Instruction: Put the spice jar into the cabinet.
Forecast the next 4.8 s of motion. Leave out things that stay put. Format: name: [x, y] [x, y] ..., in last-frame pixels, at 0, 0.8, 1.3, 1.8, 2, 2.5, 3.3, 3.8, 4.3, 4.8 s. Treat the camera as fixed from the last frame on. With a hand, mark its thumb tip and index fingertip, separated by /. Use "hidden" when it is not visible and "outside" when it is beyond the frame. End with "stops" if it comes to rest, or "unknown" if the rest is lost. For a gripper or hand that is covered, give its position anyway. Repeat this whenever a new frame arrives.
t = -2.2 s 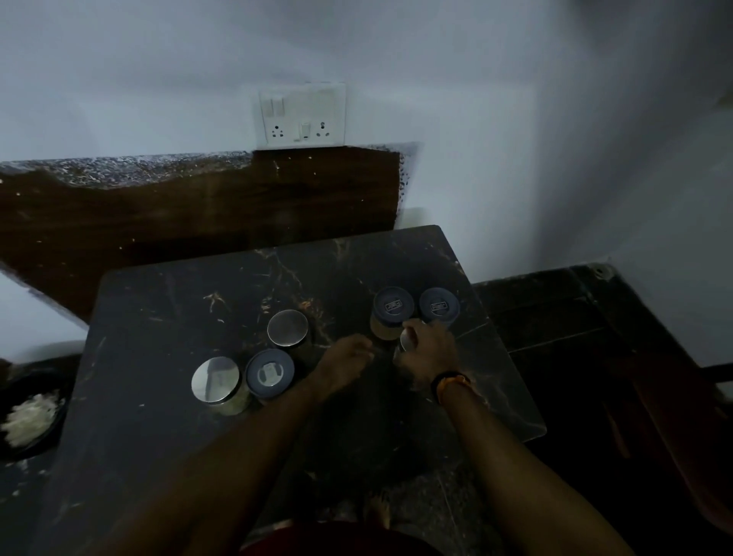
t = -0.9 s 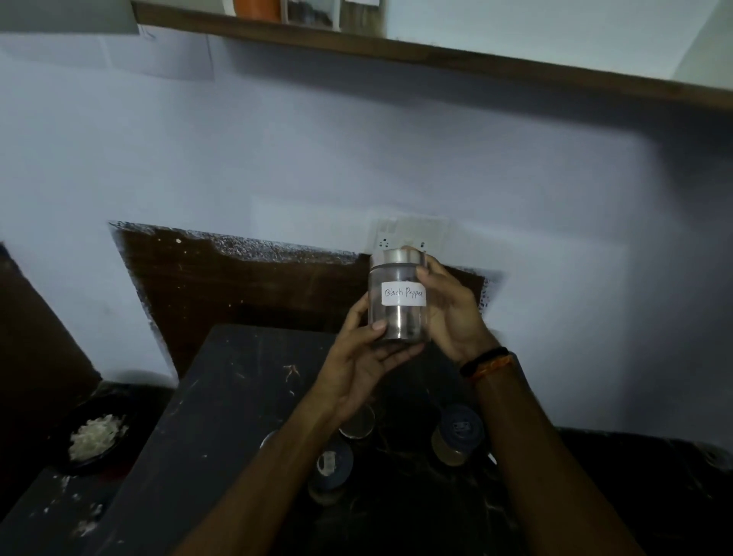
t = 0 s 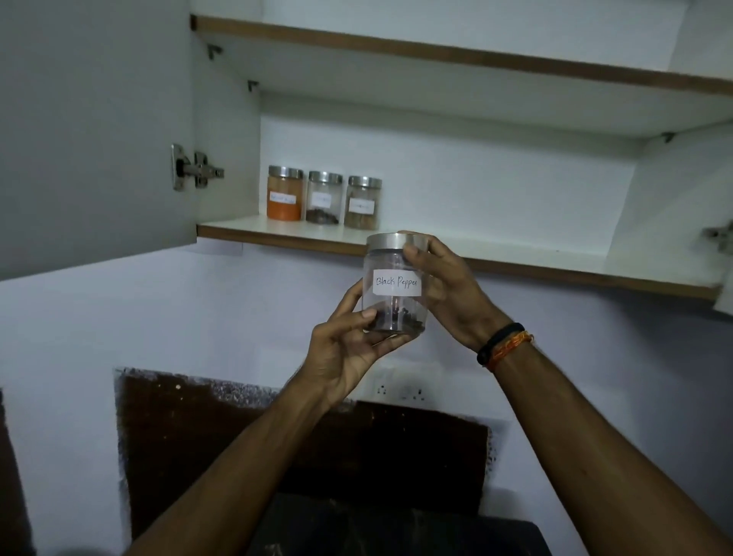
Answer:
steel-lidded black pepper jar: [396, 284] [445, 191] [424, 215] [409, 212] [406, 211] [402, 210] stops
left hand: [381, 315]/[385, 281] [385, 262]/[387, 240] [393, 251]/[395, 238] [393, 250]/[395, 237] [394, 250]/[396, 235] [395, 250]/[395, 235] [394, 249]/[395, 234] [393, 250]/[392, 236] [362, 377]/[368, 348] outside
right hand: [405, 250]/[396, 241] [454, 154]/[454, 153] [417, 190]/[429, 179] [409, 191]/[412, 184] [407, 192]/[411, 184] [403, 192]/[408, 183] [408, 185]/[421, 175] [406, 192]/[404, 192] [399, 321]/[390, 318] outside

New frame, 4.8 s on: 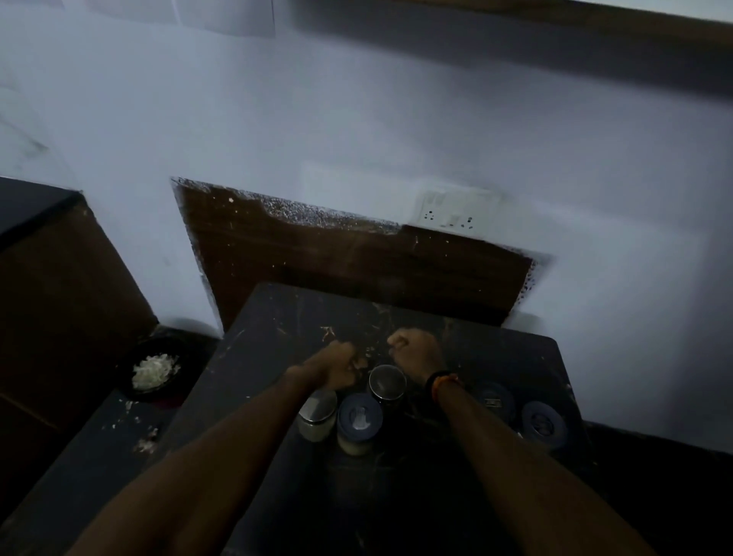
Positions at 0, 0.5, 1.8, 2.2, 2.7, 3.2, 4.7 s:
steel-lidded jar of brown spice: [387, 390] [376, 381] [430, 323] [449, 303] [484, 238] [555, 57] outside
left hand: [351, 373]/[356, 369] [358, 379]/[359, 382] [413, 339]/[417, 336] [441, 328]/[437, 298] [475, 265]/[468, 231] [526, 107]/[523, 68] [530, 9]/outside
right hand: [398, 351]/[391, 349] [361, 385]/[379, 370] [447, 301]/[433, 285] [471, 275]/[457, 267] [508, 205]/[493, 195] outside outside

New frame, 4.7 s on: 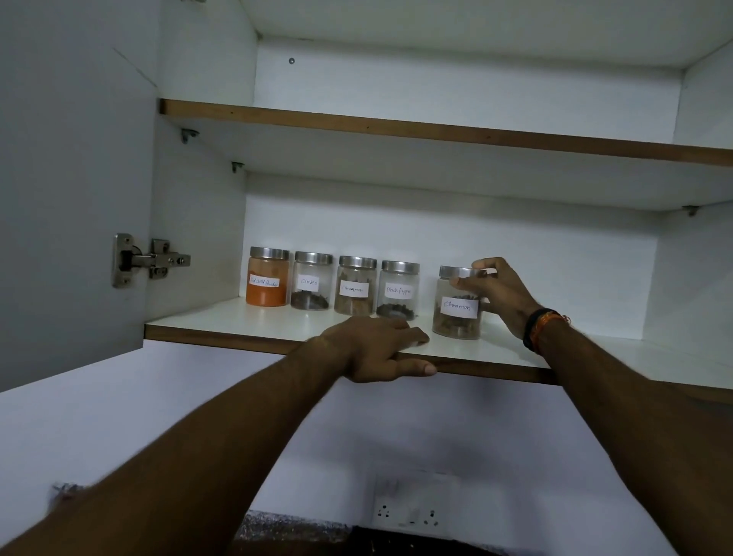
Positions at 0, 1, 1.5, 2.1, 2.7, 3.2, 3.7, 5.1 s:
steel-lidded jar of brown spice: [458, 303] [439, 294] stops
left hand: [430, 364]/[426, 335] [429, 362]/[423, 334] [428, 361]/[423, 334] [411, 393]/[417, 348] outside outside outside outside
right hand: [455, 283]/[470, 269] [439, 279]/[446, 270] [450, 264]/[467, 256] [452, 364]/[448, 361] outside outside outside outside

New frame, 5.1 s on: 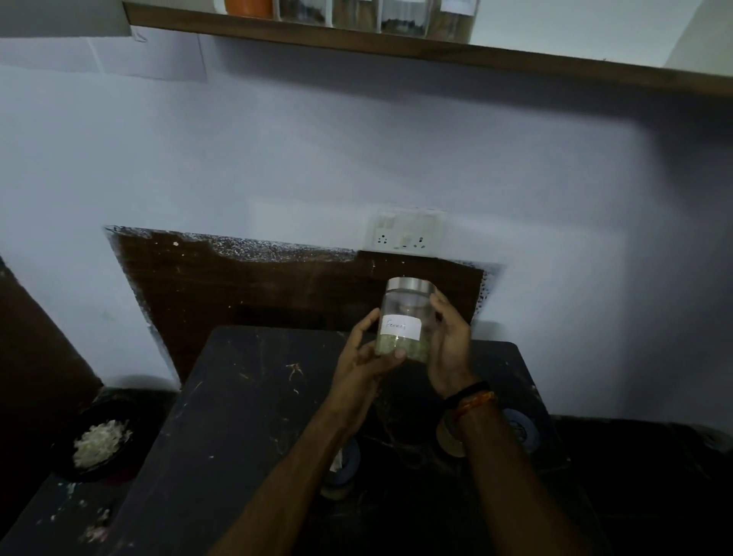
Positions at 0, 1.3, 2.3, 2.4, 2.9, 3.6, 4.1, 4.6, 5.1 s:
steel-lidded jar of green fennel: [405, 320] [553, 71] outside outside [542, 17] [508, 20] [502, 21] stops
left hand: [408, 356]/[384, 315] [556, 126]/[531, 35] [537, 58]/[531, 37] [536, 60]/[530, 39] [535, 61]/[527, 44] [535, 61]/[529, 40] [533, 60]/[525, 42] [535, 59]/[526, 42] [492, 187]/[514, 138]
right hand: [430, 298]/[418, 291] outside/[561, 16] outside outside outside outside outside outside [554, 131]/[545, 130]

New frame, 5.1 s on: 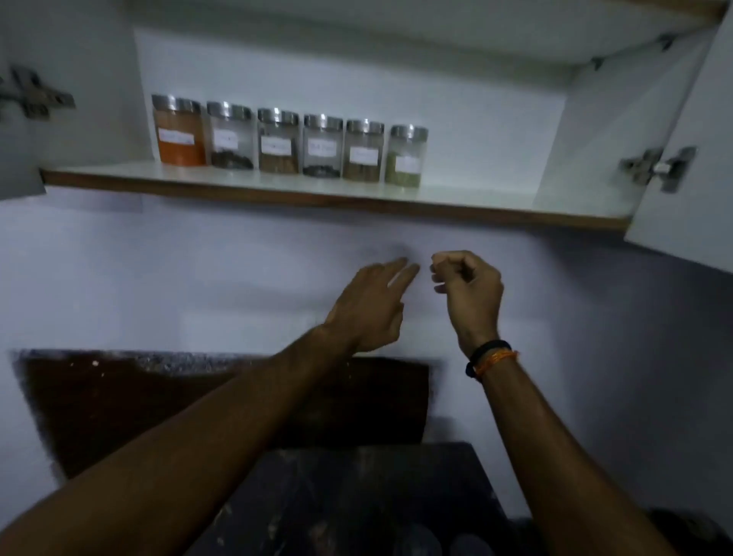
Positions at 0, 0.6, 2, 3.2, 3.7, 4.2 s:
gray-lidded garam masala jar: [419, 542] outside outside [392, 443] [430, 291] [465, 215]
left hand: [398, 309]/[411, 266] outside outside [395, 484]/[362, 419] [425, 327]/[392, 269] [453, 255]/[427, 195]
right hand: [441, 262]/[433, 261] [399, 534]/[401, 519] outside/[405, 513] [425, 418]/[404, 403] unknown

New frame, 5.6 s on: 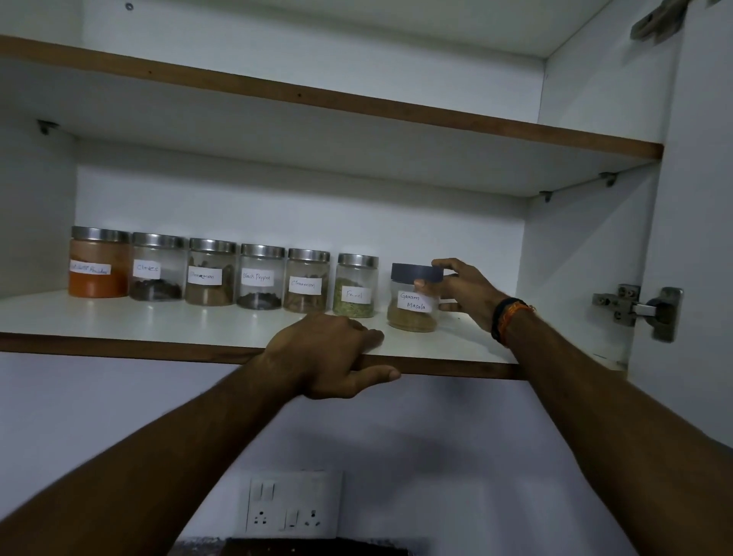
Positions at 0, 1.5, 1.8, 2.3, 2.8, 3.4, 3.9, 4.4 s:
gray-lidded garam masala jar: [415, 297] [400, 291] [400, 291] [400, 291] hidden hidden hidden hidden
left hand: [397, 370]/[380, 338] [397, 364]/[392, 330] [386, 374]/[385, 339] outside outside outside outside outside
right hand: [418, 286]/[429, 267] [420, 298]/[422, 291] [452, 343]/[445, 337] outside outside outside outside outside

